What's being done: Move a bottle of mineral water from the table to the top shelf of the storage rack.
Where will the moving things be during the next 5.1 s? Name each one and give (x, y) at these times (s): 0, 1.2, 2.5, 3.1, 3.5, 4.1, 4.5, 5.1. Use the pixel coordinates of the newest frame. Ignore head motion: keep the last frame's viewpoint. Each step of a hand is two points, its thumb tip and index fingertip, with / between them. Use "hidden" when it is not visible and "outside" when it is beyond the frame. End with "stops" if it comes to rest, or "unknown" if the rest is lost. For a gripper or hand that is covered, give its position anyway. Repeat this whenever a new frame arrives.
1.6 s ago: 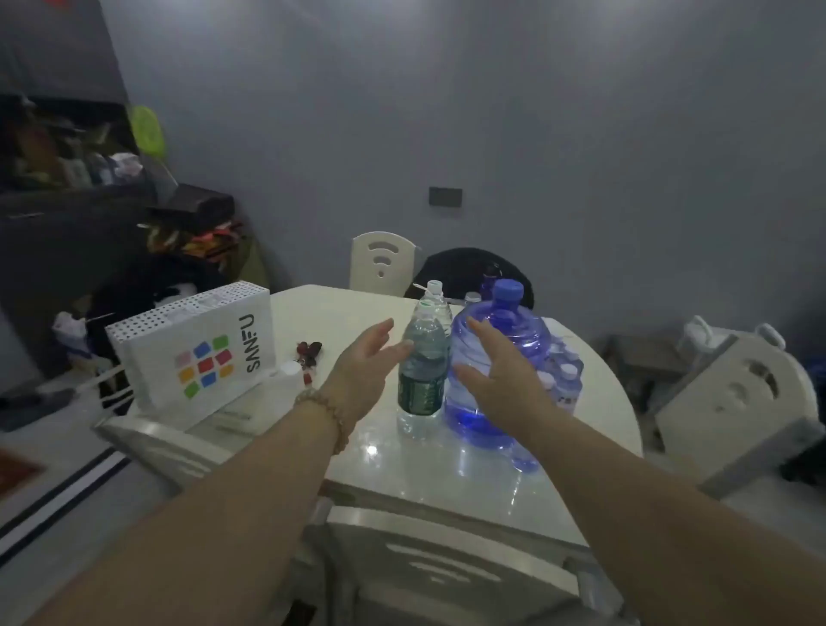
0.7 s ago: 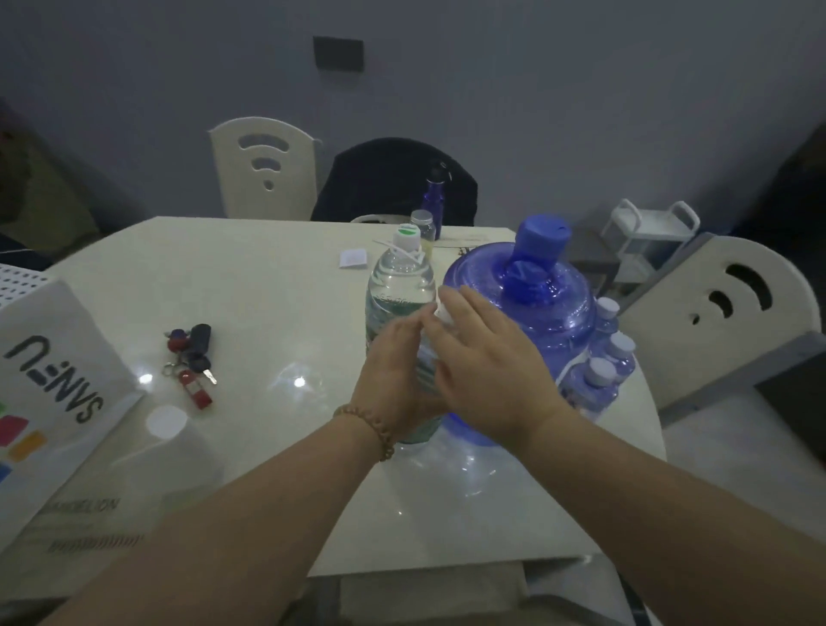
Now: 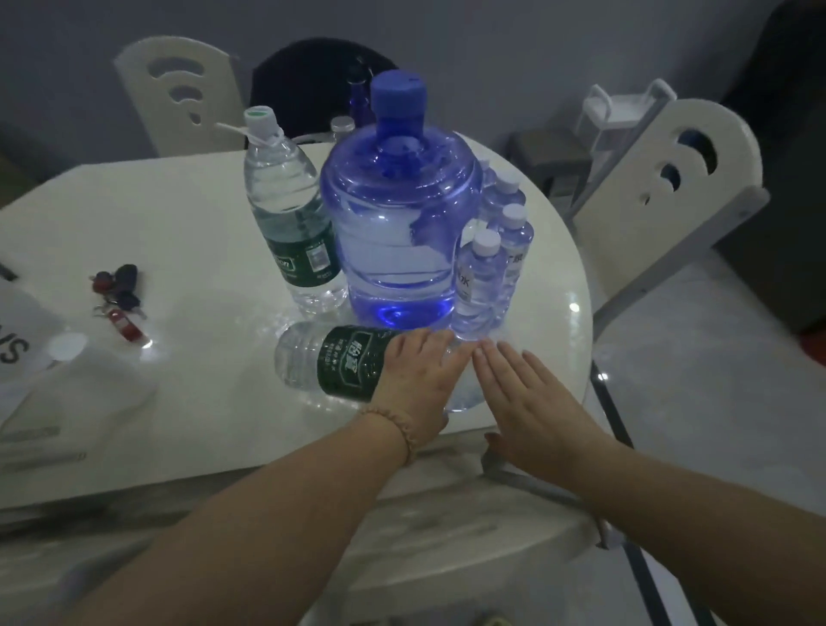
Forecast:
large water bottle with green label: (374, 365) (405, 376) outside outside outside outside (777, 95) (715, 91)
left hand: (435, 415)/(465, 347) (362, 396)/(391, 325) outside outside outside outside (758, 96)/(782, 55) (703, 88)/(718, 58)
right hand: (490, 445)/(483, 353) (411, 421)/(394, 329) outside outside outside outside (793, 102)/(800, 48) (731, 89)/(729, 52)

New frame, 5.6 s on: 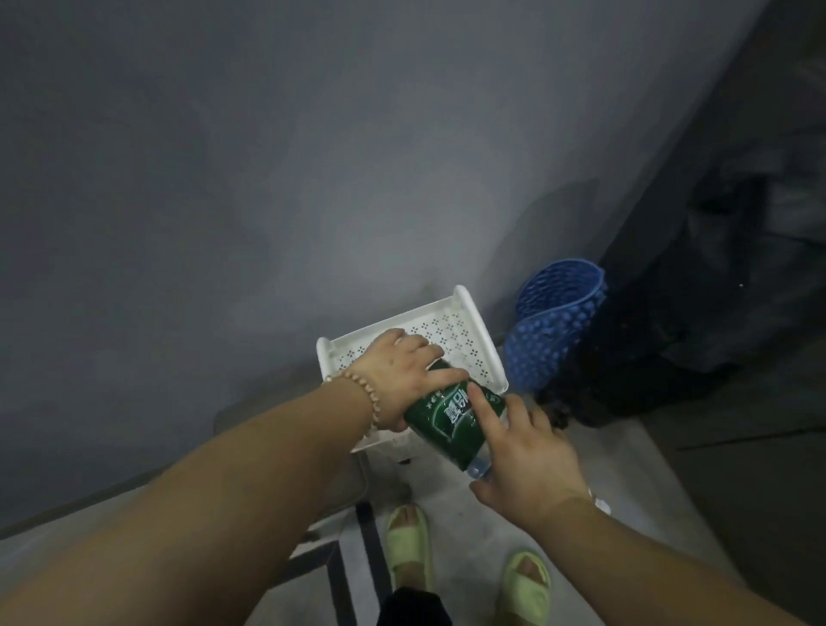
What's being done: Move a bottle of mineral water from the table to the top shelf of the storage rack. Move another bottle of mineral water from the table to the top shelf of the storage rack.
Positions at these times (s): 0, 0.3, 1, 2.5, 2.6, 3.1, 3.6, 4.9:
large water bottle with green label: (470, 430) (444, 381) (451, 367) (438, 374) stops
left hand: (416, 422)/(467, 366) (399, 362)/(459, 332) (412, 343)/(465, 326) unknown
right hand: (468, 475)/(476, 377) (425, 415)/(461, 338) (425, 386)/(462, 328) outside unknown

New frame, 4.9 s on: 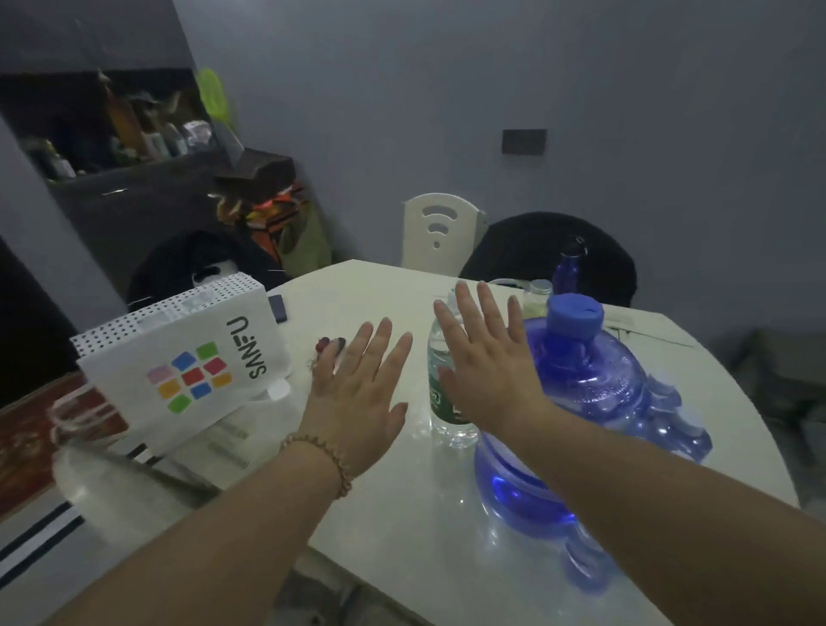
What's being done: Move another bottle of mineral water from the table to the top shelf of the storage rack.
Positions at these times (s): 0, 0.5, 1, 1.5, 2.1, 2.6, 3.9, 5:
large water bottle with green label: (448, 385) (448, 385) (466, 396) (446, 479) (450, 521) (460, 543) outside hidden
left hand: (409, 398)/(404, 329) (415, 348)/(417, 297) (443, 420)/(466, 356) (438, 567)/(480, 530) outside/(507, 555) (414, 546)/(472, 492) outside unknown
right hand: (431, 351)/(439, 290) (423, 330)/(427, 292) (426, 407)/(407, 357) outside/(450, 528) outside/(491, 547) (431, 605)/(471, 512) outside unknown

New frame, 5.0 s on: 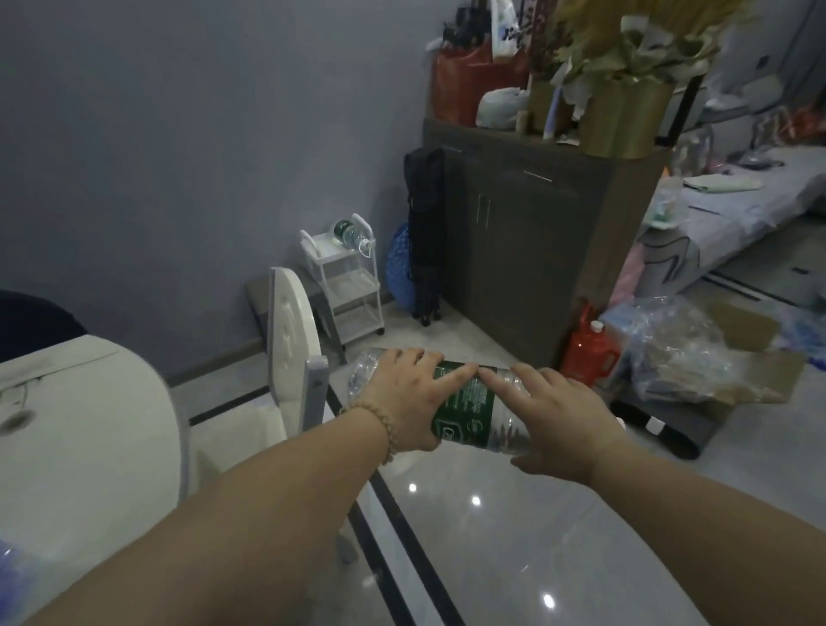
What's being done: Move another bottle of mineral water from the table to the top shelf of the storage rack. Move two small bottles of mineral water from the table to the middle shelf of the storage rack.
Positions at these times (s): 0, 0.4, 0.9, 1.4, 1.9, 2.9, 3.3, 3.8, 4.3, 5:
large water bottle with green label: (475, 408) (452, 294) (406, 239) (359, 222) (347, 213) (327, 230) (327, 237) stops
left hand: (448, 434)/(474, 357) (434, 314)/(451, 260) (396, 257)/(399, 215) (353, 234)/(352, 202) (344, 220)/(346, 195) (314, 231)/(336, 219) (317, 237)/(337, 227) (319, 236)/(338, 228) (329, 222)/(336, 207) (303, 206)/(289, 183)
right hand: (504, 456)/(480, 359) (473, 321)/(455, 256) (427, 254)/(404, 207) (376, 234)/(356, 197) (362, 225)/(350, 198) (329, 242)/(332, 222) (322, 244)/(331, 229) (320, 245)/(332, 230) (335, 231)/(337, 217) (313, 215)/(299, 192)

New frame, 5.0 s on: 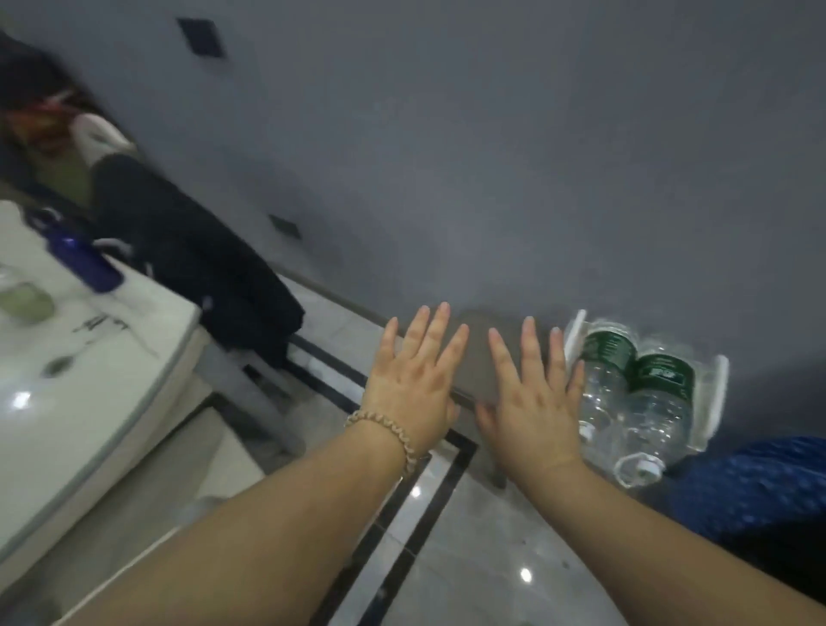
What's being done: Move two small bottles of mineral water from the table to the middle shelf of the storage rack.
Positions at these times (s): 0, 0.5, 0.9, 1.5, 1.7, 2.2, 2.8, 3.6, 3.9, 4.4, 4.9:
left hand: (452, 382)/(464, 313) outside outside outside outside outside outside outside outside outside unknown
right hand: (474, 405)/(496, 333) outside outside outside outside outside outside outside outside outside unknown

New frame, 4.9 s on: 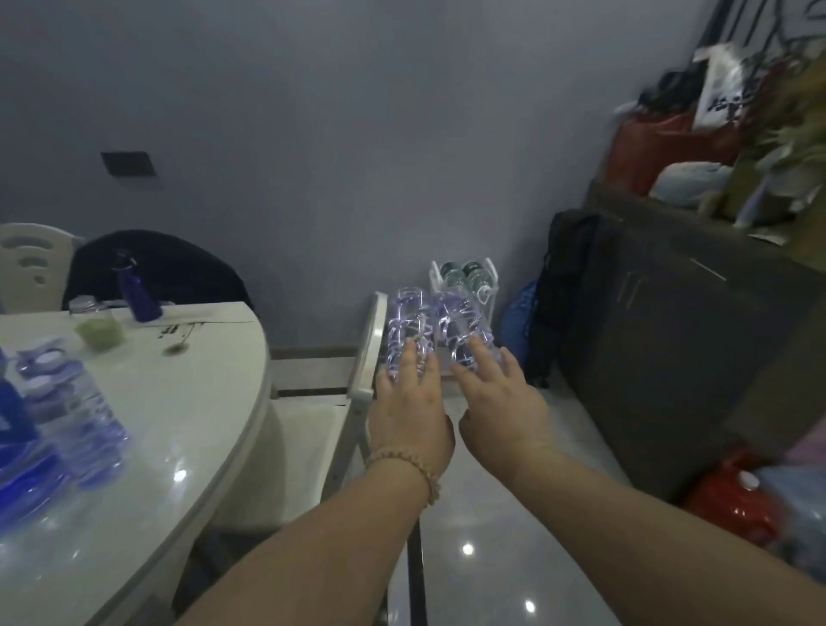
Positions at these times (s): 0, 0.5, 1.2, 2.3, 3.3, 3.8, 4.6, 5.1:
small clear water bottle with white cap: (409, 336) (483, 282) (489, 257) (465, 320) stops
small clear water bottle with white cap: (465, 332) (518, 286) (509, 258) (478, 320) stops
left hand: (440, 407)/(429, 341) (500, 326)/(495, 286) (502, 284)/(495, 262) (473, 339)/(469, 327) stops
right hand: (469, 404)/(451, 351) (519, 330)/(509, 296) (513, 284)/(503, 265) (478, 340)/(477, 329) (482, 335)/(477, 326) (479, 333)/(475, 321) (477, 334)/(476, 322) (477, 339)/(480, 322)

